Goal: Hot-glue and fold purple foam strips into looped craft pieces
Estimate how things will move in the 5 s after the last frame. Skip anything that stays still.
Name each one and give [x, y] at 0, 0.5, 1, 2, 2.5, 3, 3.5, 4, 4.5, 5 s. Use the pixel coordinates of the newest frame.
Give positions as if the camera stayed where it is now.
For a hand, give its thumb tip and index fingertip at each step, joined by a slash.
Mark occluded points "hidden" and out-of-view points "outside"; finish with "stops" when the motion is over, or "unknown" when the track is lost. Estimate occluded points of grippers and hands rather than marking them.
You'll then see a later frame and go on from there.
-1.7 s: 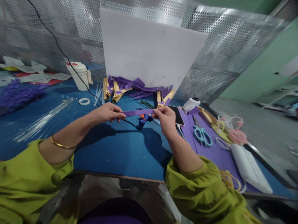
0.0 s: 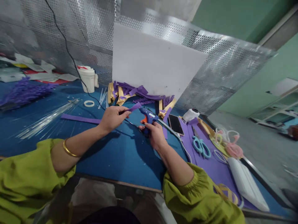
blue hot glue gun: [150, 117] [160, 111] [150, 119] [149, 120] [150, 120] [152, 118] stops
left hand: [131, 113]/[131, 116] [131, 113]/[132, 112] stops
right hand: [144, 122]/[145, 122] [153, 117]/[150, 116] [144, 125]/[145, 127] [144, 125]/[146, 127] [145, 125]/[146, 127] [147, 122]/[149, 127] [149, 121]/[150, 127] stops

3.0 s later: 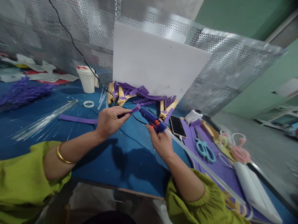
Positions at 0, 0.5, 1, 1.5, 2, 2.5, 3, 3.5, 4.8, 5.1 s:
long purple foam strip: [94, 121] [95, 121] [95, 121] [94, 121] [94, 122] [94, 122] [96, 122] [97, 122] [102, 126] [101, 126]
blue hot glue gun: [153, 120] [155, 119] [155, 119] [154, 120] [155, 119] [156, 119] [153, 123] [144, 127] [143, 131] [143, 131]
left hand: [130, 113]/[133, 112] [130, 114]/[133, 113] [130, 114]/[134, 113] [129, 113]/[133, 112] [129, 113]/[132, 111] [129, 113]/[132, 111] [132, 115]/[134, 113] [134, 119]/[136, 118] [139, 127]/[138, 129] [139, 127]/[138, 128]
right hand: [148, 125]/[149, 129] [149, 123]/[151, 129] [149, 124]/[151, 129] [148, 124]/[150, 130] [149, 123]/[152, 131] [149, 122]/[152, 128] [147, 122]/[147, 124] [146, 128]/[151, 134] [141, 126]/[141, 127] [142, 126]/[143, 127]

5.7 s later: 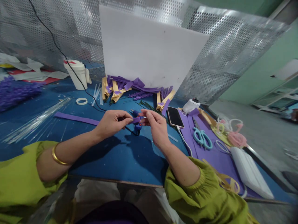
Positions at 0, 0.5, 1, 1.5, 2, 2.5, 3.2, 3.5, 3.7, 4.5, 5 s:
long purple foam strip: [94, 122] [95, 122] [95, 122] [94, 122] [95, 122] [95, 123] [134, 114] [137, 103] [142, 105] [149, 135] [139, 136]
left hand: [134, 120]/[133, 123] [134, 122]/[133, 125] [134, 122]/[133, 125] [135, 122]/[134, 124] [135, 122]/[133, 125] [135, 122]/[133, 127] [130, 116]/[125, 120] [129, 104]/[122, 106] [123, 104]/[116, 107] [118, 127]/[114, 128] [97, 118]/[95, 116]
right hand: [144, 113]/[140, 113] [138, 119]/[138, 115] [139, 117]/[139, 115] [137, 120]/[137, 120] [136, 121]/[136, 123] [139, 119]/[139, 123] [152, 112]/[154, 117] [167, 105]/[168, 113] [183, 115]/[183, 120] [200, 151]/[199, 155] [207, 161]/[205, 165]

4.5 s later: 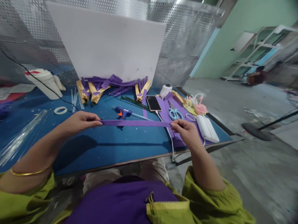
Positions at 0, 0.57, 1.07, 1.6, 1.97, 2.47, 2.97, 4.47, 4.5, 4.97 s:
long purple foam strip: [130, 123] [121, 126] [126, 124] [108, 121] [104, 131] [104, 128] [104, 129] [139, 126] [139, 127] [134, 122]
left hand: [102, 124]/[100, 126] [81, 122]/[79, 120] [76, 118]/[81, 115] [94, 116]/[100, 114] [133, 134]/[131, 136] [126, 128]/[124, 132] [129, 130]/[129, 132] [95, 117]/[98, 120] [95, 117]/[97, 120] [77, 114]/[85, 115]
right hand: [170, 124]/[171, 127] [174, 129]/[174, 133] [171, 128]/[170, 130] [158, 129]/[156, 131] [138, 134]/[137, 137] [144, 130]/[142, 130] [139, 131]/[136, 131] [184, 130]/[187, 133] [184, 131]/[187, 133] [178, 127]/[179, 130]

